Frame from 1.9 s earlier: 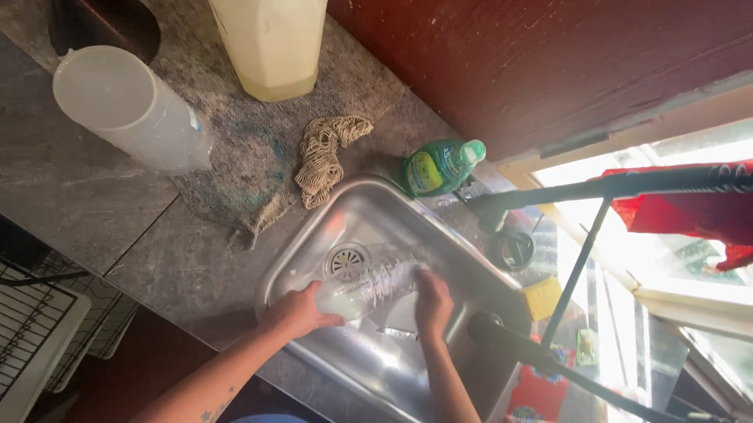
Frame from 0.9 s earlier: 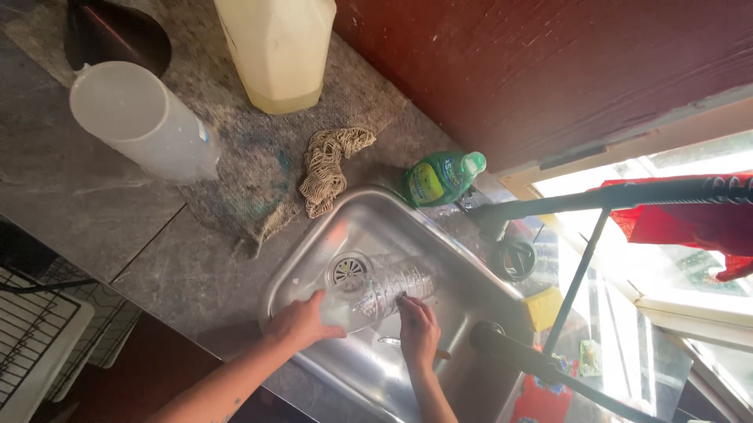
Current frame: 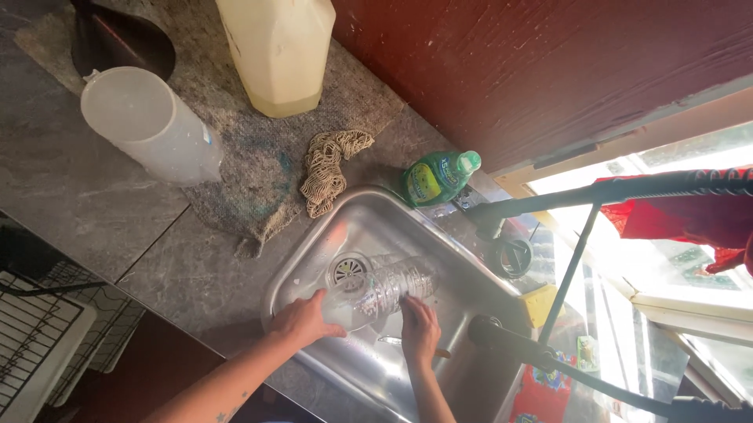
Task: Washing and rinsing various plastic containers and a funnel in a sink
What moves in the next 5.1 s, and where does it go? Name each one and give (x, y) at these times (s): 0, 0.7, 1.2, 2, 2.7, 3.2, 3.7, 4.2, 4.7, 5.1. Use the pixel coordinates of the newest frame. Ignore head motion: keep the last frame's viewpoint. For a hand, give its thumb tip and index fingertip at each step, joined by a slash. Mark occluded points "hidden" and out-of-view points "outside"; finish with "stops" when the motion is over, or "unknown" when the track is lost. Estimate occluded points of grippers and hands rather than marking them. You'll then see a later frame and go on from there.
small dark scouring pad: (406, 298) (408, 289) (428, 281) (417, 293) (382, 299) (400, 292) (381, 302) (382, 304) (378, 295) (382, 309)
right hand: (403, 299)/(403, 293) (404, 297)/(404, 290) (425, 285)/(428, 279) (402, 300)/(400, 293) (390, 303)/(387, 295) (390, 301)/(390, 294) (385, 304)/(383, 297) (377, 307)/(378, 301) (376, 300)/(376, 295) (377, 315)/(377, 307)

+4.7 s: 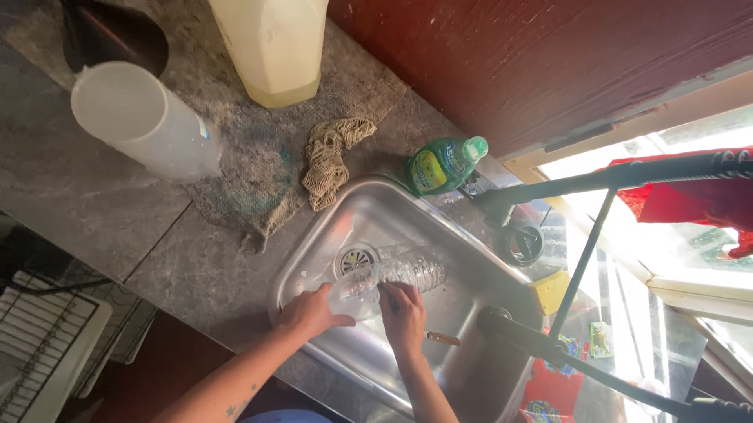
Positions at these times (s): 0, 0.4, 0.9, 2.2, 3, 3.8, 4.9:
right hand: (382, 291)/(382, 286) (384, 306)/(384, 298) (383, 289)/(382, 280) (389, 293)/(388, 288) stops

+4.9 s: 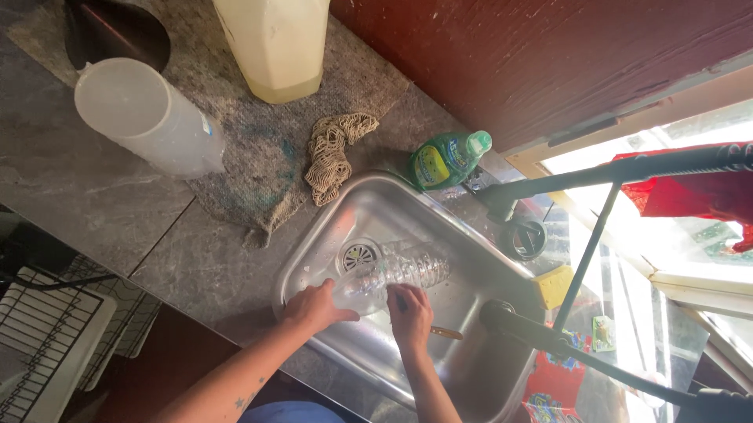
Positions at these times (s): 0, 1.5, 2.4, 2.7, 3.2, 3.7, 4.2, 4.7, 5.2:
right hand: (391, 292)/(390, 291) (385, 291)/(384, 286) (377, 267)/(373, 263) (394, 301)/(388, 293) (410, 289)/(406, 271) (429, 276)/(432, 261) (422, 280)/(419, 268) (380, 293)/(370, 288) (413, 279)/(407, 274)

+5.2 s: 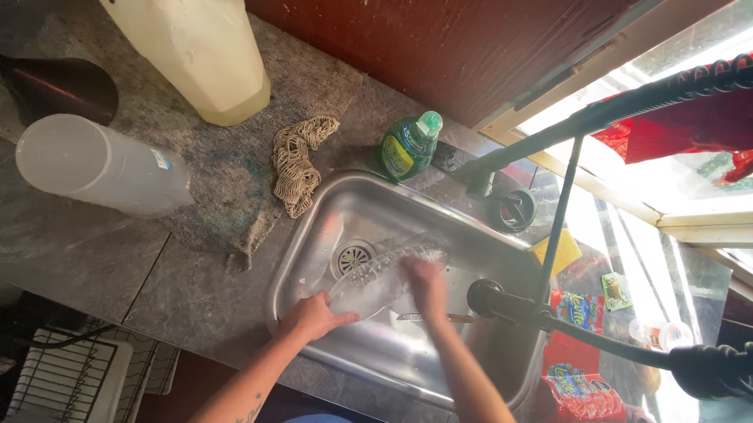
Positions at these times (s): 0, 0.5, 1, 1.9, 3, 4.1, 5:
left hand: (360, 316)/(332, 307) (361, 318)/(331, 307) (361, 317)/(332, 310) (360, 320)/(331, 310) (358, 321)/(337, 267) stops
right hand: (406, 271)/(400, 267) (419, 271)/(415, 262) (391, 283)/(386, 276) (383, 281)/(381, 277) (418, 258)/(412, 240) (357, 295)/(349, 288) (384, 283)/(373, 268)

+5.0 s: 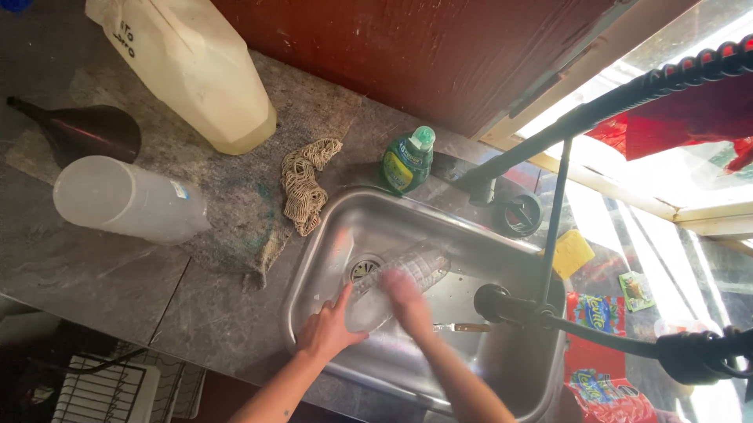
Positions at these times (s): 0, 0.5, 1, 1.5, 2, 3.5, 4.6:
clear ribbed plastic bottle: (391, 289) (388, 292) (390, 292) (394, 284) (395, 282) (397, 290) (448, 295)
left hand: (368, 335)/(351, 283) (369, 336)/(350, 284) (370, 335)/(351, 282) (370, 336)/(354, 283) (366, 336)/(354, 283) (369, 338)/(357, 284) (405, 332)/(409, 274)
right hand: (396, 295)/(384, 281) (422, 272)/(414, 260) (404, 273)/(401, 269) (385, 302)/(383, 297) (387, 299)/(386, 294) (508, 227)/(521, 221) (490, 225)/(495, 213)

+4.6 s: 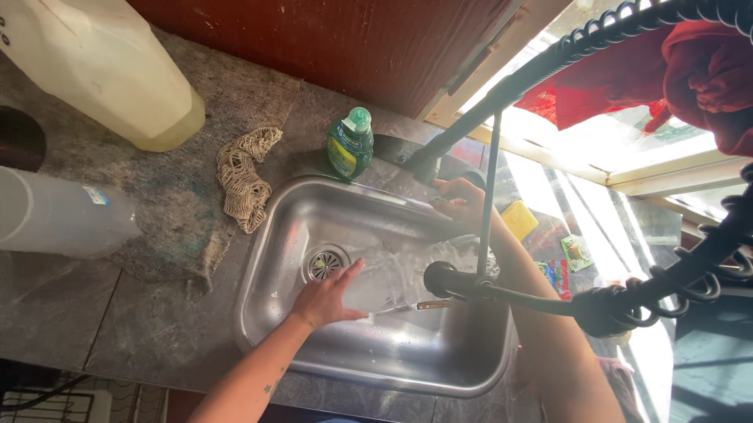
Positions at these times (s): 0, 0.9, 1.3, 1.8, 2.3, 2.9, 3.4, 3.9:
clear ribbed plastic bottle: (402, 278) (397, 283) (350, 285) (351, 284) (341, 285) stops
left hand: (363, 320)/(362, 262) (359, 327)/(345, 266) (323, 337)/(293, 287) (327, 339)/(302, 285) stops
right hand: (436, 205)/(439, 192) (439, 203)/(437, 191) (440, 206)/(439, 204) (441, 221)/(454, 214) (348, 285)/(345, 281) (369, 275)/(358, 267) (372, 273)/(364, 271) (371, 265)/(365, 264)

